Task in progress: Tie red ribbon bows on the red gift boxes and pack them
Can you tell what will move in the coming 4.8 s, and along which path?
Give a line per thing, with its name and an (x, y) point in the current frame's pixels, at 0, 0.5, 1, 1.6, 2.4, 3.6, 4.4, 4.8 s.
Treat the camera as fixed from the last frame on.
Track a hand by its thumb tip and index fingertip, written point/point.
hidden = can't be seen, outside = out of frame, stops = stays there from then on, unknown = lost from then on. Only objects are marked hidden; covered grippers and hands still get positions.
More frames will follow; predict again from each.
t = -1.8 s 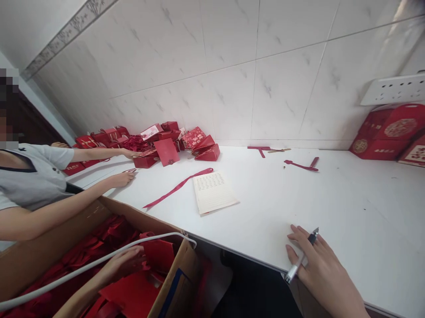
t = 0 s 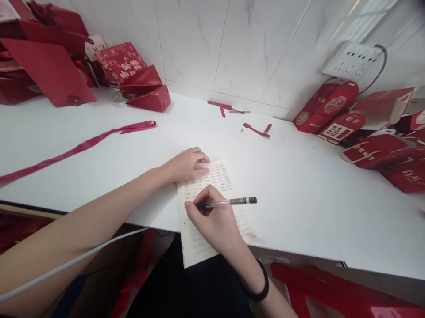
black and clear pen: (224, 203) (247, 203) (232, 202) (235, 201) (237, 199) (234, 162) (233, 162) (242, 159)
lined paper notepad: (211, 214) (213, 222) (211, 223) (211, 222) (210, 223) (210, 197) stops
red floral gift box with gold loop: (150, 99) (150, 99) (150, 99) (150, 99) (150, 99) (150, 99) (160, 104) (202, 88)
left hand: (208, 170)/(209, 165) (208, 175)/(210, 169) (210, 176)/(210, 170) (210, 176)/(210, 170) (209, 176)/(210, 170) (151, 120)/(148, 111) (159, 105)/(156, 104) (195, 117)/(193, 110)
right hand: (188, 203)/(198, 209) (198, 198)/(207, 209) (198, 200)/(209, 213) (201, 200)/(212, 213) (205, 195)/(216, 210) (226, 150)/(227, 161) (225, 150)/(230, 159) (234, 141)/(232, 147)

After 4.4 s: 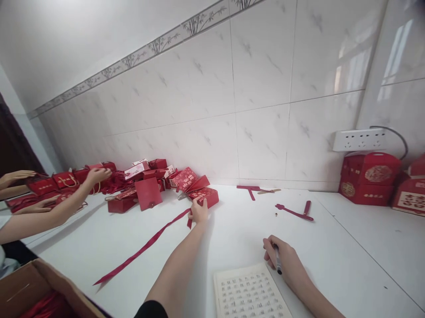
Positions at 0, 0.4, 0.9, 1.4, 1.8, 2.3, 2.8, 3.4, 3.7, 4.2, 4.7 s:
black and clear pen: (277, 259) (286, 256) (303, 240) (289, 252) (290, 259) (341, 259) (355, 268) (321, 293) (311, 291) (303, 287) (311, 291)
lined paper notepad: (251, 298) (251, 298) (251, 298) (251, 298) (251, 298) (251, 298) (247, 314) (243, 315) stops
red floral gift box with gold loop: (205, 197) (232, 188) (278, 219) (261, 227) (264, 223) (289, 239) (299, 254) (276, 288) stops
left hand: (204, 199)/(202, 198) (229, 209)/(227, 204) (260, 245)/(260, 234) (249, 224)/(241, 211) (264, 240)/(259, 230) (281, 273)/(281, 268) (257, 281)/(266, 270) (263, 241)/(252, 236) (268, 246)/(277, 245) (267, 249)/(279, 237) (268, 250)/(281, 239)
right hand: (264, 242)/(273, 255) (270, 233)/(271, 238) (284, 227)/(290, 227) (273, 236)/(277, 226) (269, 246)/(282, 226) (331, 230)/(318, 221) (334, 232)/(323, 228) (290, 245)/(291, 254) (281, 252)/(288, 248) (281, 253)/(293, 263) (284, 254)/(296, 266)

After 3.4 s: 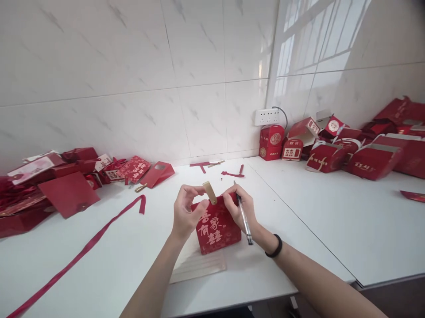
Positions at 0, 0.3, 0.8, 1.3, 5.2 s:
black and clear pen: (243, 215) (238, 216) (233, 216) (237, 216) hidden
left hand: (206, 196)/(198, 196) (211, 199)/(216, 196) (211, 202)/(218, 190) (211, 203)/(219, 191) unknown
right hand: (225, 193)/(227, 199) (220, 200)/(224, 196) stops

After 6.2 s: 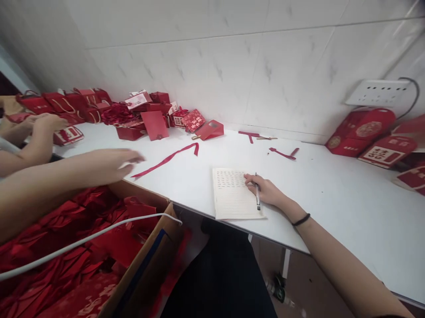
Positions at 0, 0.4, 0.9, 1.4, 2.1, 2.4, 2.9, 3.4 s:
black and clear pen: (257, 192) (289, 179) (269, 190) (273, 189) (274, 188) stops
lined paper notepad: (236, 193) (237, 196) (244, 202) stops
right hand: (249, 186)/(246, 185) (276, 162)/(269, 164) (238, 181)/(246, 187) (239, 182)/(248, 188) (240, 186)/(249, 188) stops

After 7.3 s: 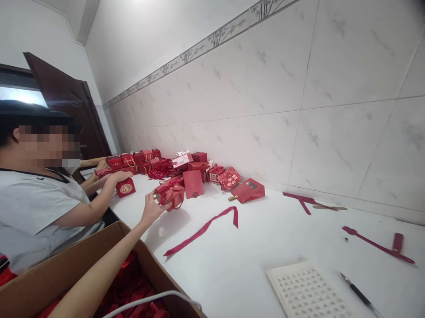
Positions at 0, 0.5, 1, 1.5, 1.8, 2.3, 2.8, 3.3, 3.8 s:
red gift box with ribbon bow: (170, 195) outside outside outside outside outside outside outside outside
left hand: (171, 202)/(158, 189) outside/(252, 286) (283, 312)/(274, 301) (275, 299)/(272, 303) (281, 305)/(278, 306) (284, 310)/(280, 314) outside outside (275, 301)/(282, 308)

